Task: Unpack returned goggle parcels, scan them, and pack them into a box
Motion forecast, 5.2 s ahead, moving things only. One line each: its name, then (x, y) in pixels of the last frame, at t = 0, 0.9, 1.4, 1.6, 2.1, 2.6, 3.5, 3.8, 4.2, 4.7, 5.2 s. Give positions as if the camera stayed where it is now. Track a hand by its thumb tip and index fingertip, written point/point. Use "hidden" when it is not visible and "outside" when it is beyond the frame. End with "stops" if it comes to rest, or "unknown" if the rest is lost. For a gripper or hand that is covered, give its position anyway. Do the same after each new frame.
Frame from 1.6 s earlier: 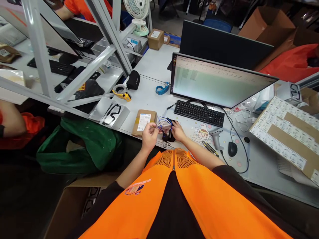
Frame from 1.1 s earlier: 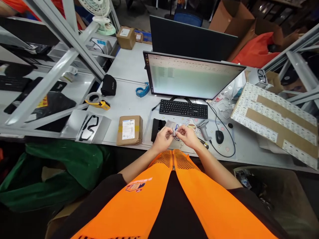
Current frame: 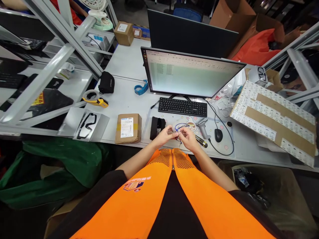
clear-framed goggles: hidden (170, 125) (174, 129) (177, 130) (224, 121) (196, 126) (205, 130) (220, 128) (244, 126) (247, 122) (240, 119)
translucent pouch with blue drawstring: (179, 130) (170, 124) (174, 130) (171, 133) (153, 127) (181, 132) (189, 131) (204, 129) (230, 125) (234, 122) (234, 119)
left hand: (180, 133)/(174, 132) (165, 122)/(164, 126) (174, 127)/(170, 130) (168, 127)/(165, 120) (153, 125)/(152, 131) (186, 133)/(184, 122) (197, 134)/(201, 123) (211, 134)/(214, 122) (238, 129)/(235, 120) (238, 118)/(231, 119) (235, 115)/(229, 116)
right hand: (177, 133)/(179, 134) (187, 128)/(188, 128) (177, 131)/(175, 130) (181, 123)/(181, 125) (226, 116)/(224, 117) (198, 123)/(196, 124) (212, 137)/(217, 131) (234, 140)/(234, 131) (264, 135)/(262, 131) (267, 126)/(261, 123) (251, 121)/(245, 119)

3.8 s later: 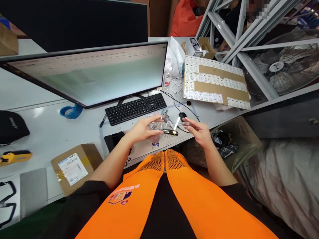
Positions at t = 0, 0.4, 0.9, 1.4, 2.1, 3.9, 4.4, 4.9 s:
clear-framed goggles: (170, 122) (192, 109) (195, 102) (190, 100) (184, 97) hidden (142, 123) (145, 122)
translucent pouch with blue drawstring: (156, 131) (180, 114) (186, 106) (185, 103) (180, 99) hidden (147, 129) (147, 131)
gray barcode scanner: hidden hidden hidden hidden hidden (163, 117) (195, 90) (207, 77)
left hand: (164, 133)/(164, 118) (188, 114)/(184, 105) (186, 102)/(182, 103) (184, 99)/(181, 102) (178, 95)/(175, 99) unknown
right hand: (186, 128)/(184, 119) (209, 110)/(206, 106) (210, 99)/(206, 97) (199, 98)/(194, 98) (193, 94)/(188, 96) (166, 124)/(166, 116) (191, 89)/(192, 93) (203, 77)/(204, 78)

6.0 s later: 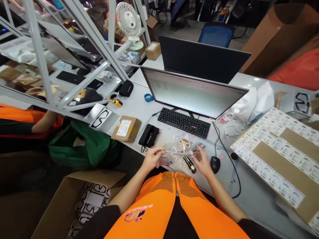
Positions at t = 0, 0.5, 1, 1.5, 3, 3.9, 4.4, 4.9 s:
clear-framed goggles: (177, 153) (176, 148) (192, 169) (187, 167) (151, 154) (155, 148) (156, 154) (159, 152)
translucent pouch with blue drawstring: (165, 160) (165, 150) (167, 150) (166, 149) (150, 154) (155, 148) (156, 155) (158, 154)
left hand: (164, 152)/(165, 152) (169, 144)/(173, 144) (163, 146)/(166, 144) (174, 155)/(173, 155) (147, 152)/(146, 154) (148, 145)/(146, 148) (152, 155)/(156, 149) (154, 147)/(155, 148)
right hand: (192, 156)/(194, 146) (183, 152)/(187, 150) (200, 169)/(205, 171) (196, 167)/(197, 170) (151, 158)/(154, 159) (161, 152)/(164, 145) (161, 156)/(160, 153) (163, 157)/(165, 152)

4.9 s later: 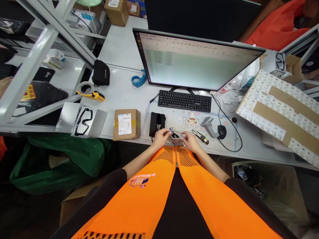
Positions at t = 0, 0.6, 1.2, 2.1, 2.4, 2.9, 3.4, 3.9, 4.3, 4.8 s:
clear-framed goggles: (176, 136) (178, 141) (179, 143) hidden hidden hidden hidden hidden hidden hidden
translucent pouch with blue drawstring: (176, 138) (178, 140) (179, 141) (179, 136) (175, 133) (169, 123) (163, 120) (159, 130) (161, 132) (168, 131)
black zippered goggle case: (157, 123) (157, 123) (157, 123) (157, 123) (157, 123) (157, 123) (155, 126) (158, 133) (158, 133) (163, 135)
left hand: (171, 132)/(171, 133) (175, 129)/(172, 129) (175, 145)/(173, 145) (162, 132)/(157, 135) (156, 129)/(152, 133) (180, 139)/(178, 141) (155, 132)/(150, 121) (152, 136)/(152, 128) (153, 136)/(153, 128) (163, 136)/(158, 129)
right hand: (181, 139)/(180, 134) (188, 143)/(185, 143) (187, 141)/(184, 141) (197, 136)/(198, 140) (208, 135)/(208, 139) (171, 135)/(167, 121) (170, 114)/(169, 111) (163, 126)/(163, 124) (163, 132)/(164, 122) (168, 130)/(168, 128)

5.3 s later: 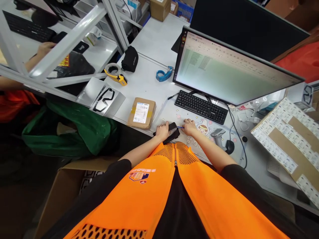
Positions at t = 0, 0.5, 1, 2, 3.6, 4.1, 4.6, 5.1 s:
translucent pouch with blue drawstring: (174, 131) (167, 135) hidden hidden hidden hidden hidden hidden
black zippered goggle case: (171, 133) (163, 134) (166, 134) (172, 120) (171, 114) (186, 133) (170, 128) (175, 130)
left hand: (170, 130)/(168, 125) (169, 126)/(168, 126) (170, 126)/(170, 131) (162, 110)/(177, 115) unknown
right hand: (181, 129)/(183, 129) (170, 137)/(170, 139) (170, 136)/(170, 134) (177, 132)/(178, 118) (184, 130)/(188, 141) (186, 116)/(191, 124) (171, 131)/(176, 117) (181, 132)/(180, 126)

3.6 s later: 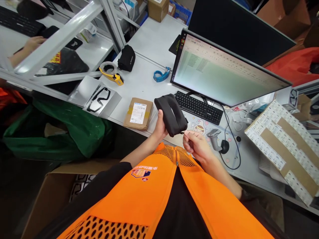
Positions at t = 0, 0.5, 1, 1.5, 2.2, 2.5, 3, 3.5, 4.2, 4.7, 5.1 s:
black zippered goggle case: (171, 115) (185, 133) (169, 129) (174, 130) (139, 59) (138, 62) (146, 67) (151, 69) stops
gray barcode scanner: (214, 137) (214, 137) (214, 137) (214, 137) (214, 137) (214, 137) (214, 137) (214, 137) (213, 135) (213, 135) (196, 140)
small cardboard parcel with white label: (139, 114) (139, 114) (139, 114) (139, 114) (139, 114) (139, 114) (139, 114) (140, 112) (172, 126) (180, 131) (179, 131)
right hand: (185, 131)/(188, 141) (186, 117)/(191, 125) (170, 131)/(175, 118) (179, 133)/(178, 127) (188, 138)/(187, 139) (176, 141)/(176, 143) (188, 136)/(189, 134) (203, 121)/(204, 117) (209, 140)/(216, 137) (212, 141)/(211, 139) (201, 147)/(199, 142)

